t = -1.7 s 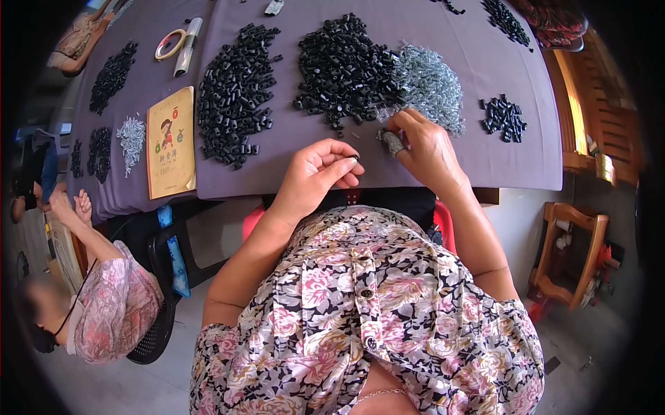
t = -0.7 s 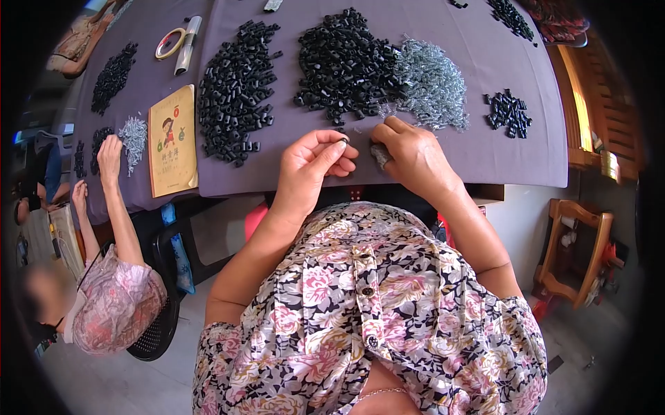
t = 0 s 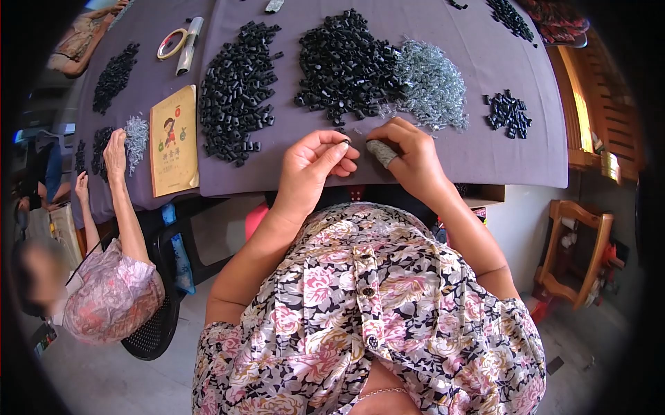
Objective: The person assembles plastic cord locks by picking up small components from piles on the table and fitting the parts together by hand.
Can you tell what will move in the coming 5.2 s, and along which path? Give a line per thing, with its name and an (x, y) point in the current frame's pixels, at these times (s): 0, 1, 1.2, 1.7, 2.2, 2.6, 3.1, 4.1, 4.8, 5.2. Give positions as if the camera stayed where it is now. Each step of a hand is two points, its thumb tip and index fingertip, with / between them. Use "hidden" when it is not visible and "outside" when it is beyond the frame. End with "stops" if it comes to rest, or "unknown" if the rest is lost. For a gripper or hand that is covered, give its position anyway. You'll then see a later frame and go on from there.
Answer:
black cord lock body: (346, 142) (354, 149) (355, 149) (348, 141) hidden hidden hidden hidden (492, 112) (494, 115)
left hand: (342, 145)/(347, 140) (350, 152)/(355, 147) (352, 153)/(357, 148) (339, 144)/(349, 141) (335, 138)/(349, 135) (340, 141)/(355, 144) (343, 141)/(359, 141) (352, 143)/(365, 145) (358, 136)/(363, 131) (357, 135)/(359, 125)
right hand: (377, 148)/(372, 135) (374, 159)/(360, 142) (378, 161)/(360, 143) (366, 171)/(349, 133) (345, 168)/(350, 126) (351, 165)/(349, 135) (355, 160)/(351, 140) (359, 155)/(356, 135) (487, 124)/(498, 102) (488, 128)/(499, 112)

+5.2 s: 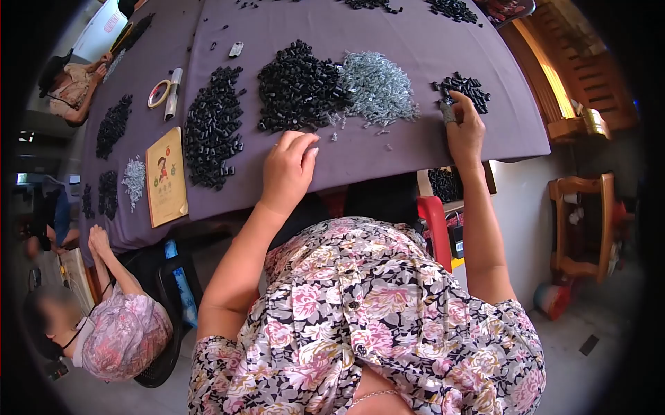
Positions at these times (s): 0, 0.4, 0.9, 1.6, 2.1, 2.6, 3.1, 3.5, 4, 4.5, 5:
black cord lock body: hidden hidden (311, 128) (307, 133) (326, 162) (331, 174) (323, 184) (309, 171) (293, 155) (293, 152) hidden
left hand: (313, 149)/(313, 138) (300, 136)/(302, 125) (308, 135)/(312, 125) (306, 138)/(304, 132) (322, 166)/(324, 159) (329, 181)/(331, 172) (319, 187)/(322, 182) unknown
right hand: (446, 114)/(452, 94) (394, 153)/(389, 140) (406, 158)/(398, 142) (396, 157)/(396, 142) (353, 174)/(349, 158) (348, 182)/(339, 167) (333, 185)/(329, 173) (313, 123)/(308, 117) (311, 121)/(309, 114) (296, 151)/(292, 143) (302, 157)/(303, 152)

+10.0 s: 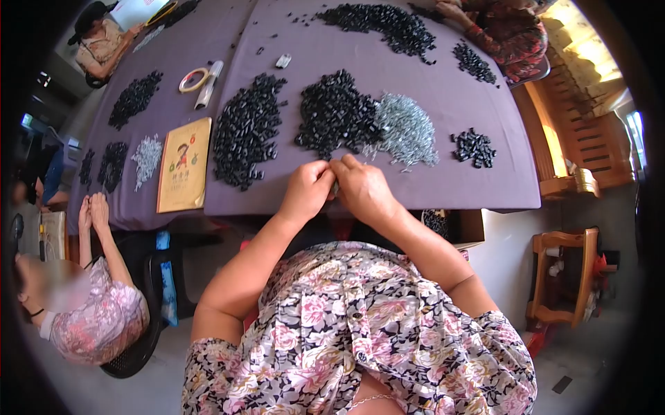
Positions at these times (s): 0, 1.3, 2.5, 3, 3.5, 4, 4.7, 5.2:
black cord lock body: hidden (339, 177) (353, 190) (346, 188) (347, 190) (347, 190) (348, 196) (349, 190)
black cord lock plunger: hidden hidden (364, 183) (351, 184) (353, 186) (351, 186) (352, 193) hidden
left hand: (333, 169)/(334, 182) (338, 182)/(343, 188) (353, 194)/(355, 187) (346, 191)/(348, 186) (348, 194)/(350, 188) (345, 194)/(348, 188) (348, 199)/(349, 197) (347, 195)/(348, 191)
right hand: (337, 185)/(337, 173) (359, 187)/(342, 170) (370, 186)/(364, 183) (359, 188)/(354, 182) (360, 190)/(355, 184) (355, 191)/(353, 185) (355, 199)/(354, 192) (352, 197)/(356, 188)

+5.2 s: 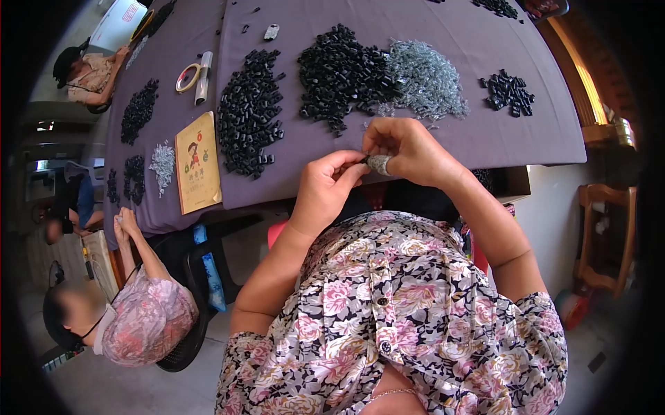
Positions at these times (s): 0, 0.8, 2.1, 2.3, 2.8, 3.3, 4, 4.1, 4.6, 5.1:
left hand: (364, 166)/(366, 160) (364, 159)/(365, 158) (357, 151)/(372, 152) (359, 150)/(373, 150) (358, 147)/(372, 153) (348, 145)/(364, 152) (349, 132)/(348, 119) (345, 133)/(345, 120) stops
right hand: (369, 169)/(372, 157) (377, 158)/(370, 150) (368, 169)/(354, 143) (369, 166)/(356, 140) (366, 164)/(355, 140) (475, 100)/(481, 91) (458, 134)/(452, 114) (448, 142)/(440, 123) (454, 151)/(439, 127) (447, 155)/(432, 128)

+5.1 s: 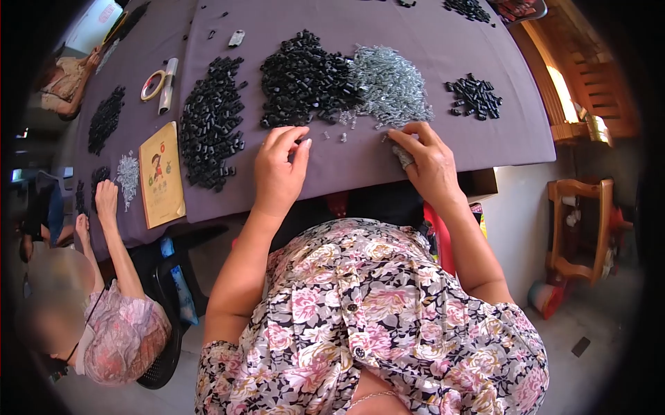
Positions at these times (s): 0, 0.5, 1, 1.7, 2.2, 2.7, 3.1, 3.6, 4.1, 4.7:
black cord lock body: hidden hidden hidden (305, 133) (334, 121) (326, 131) (327, 166) (323, 168) (341, 176) (344, 188)
left hand: (304, 142)/(305, 130) (285, 149)/(283, 136) (296, 159)/(293, 143) (304, 137)/(303, 129) (333, 126)/(332, 117) (321, 130)/(327, 127) (317, 164)/(327, 161) (314, 171)/(318, 165) (337, 180)/(338, 172) (342, 196)/(346, 188)
right hand: (410, 160)/(395, 134) (401, 154)/(391, 133) (409, 159)/(398, 136) (410, 158)/(398, 137) (408, 158)/(398, 136) (402, 152)/(398, 136) (405, 154)/(399, 135) (394, 153)/(392, 141) (370, 186)/(359, 168) (364, 193)/(356, 181)

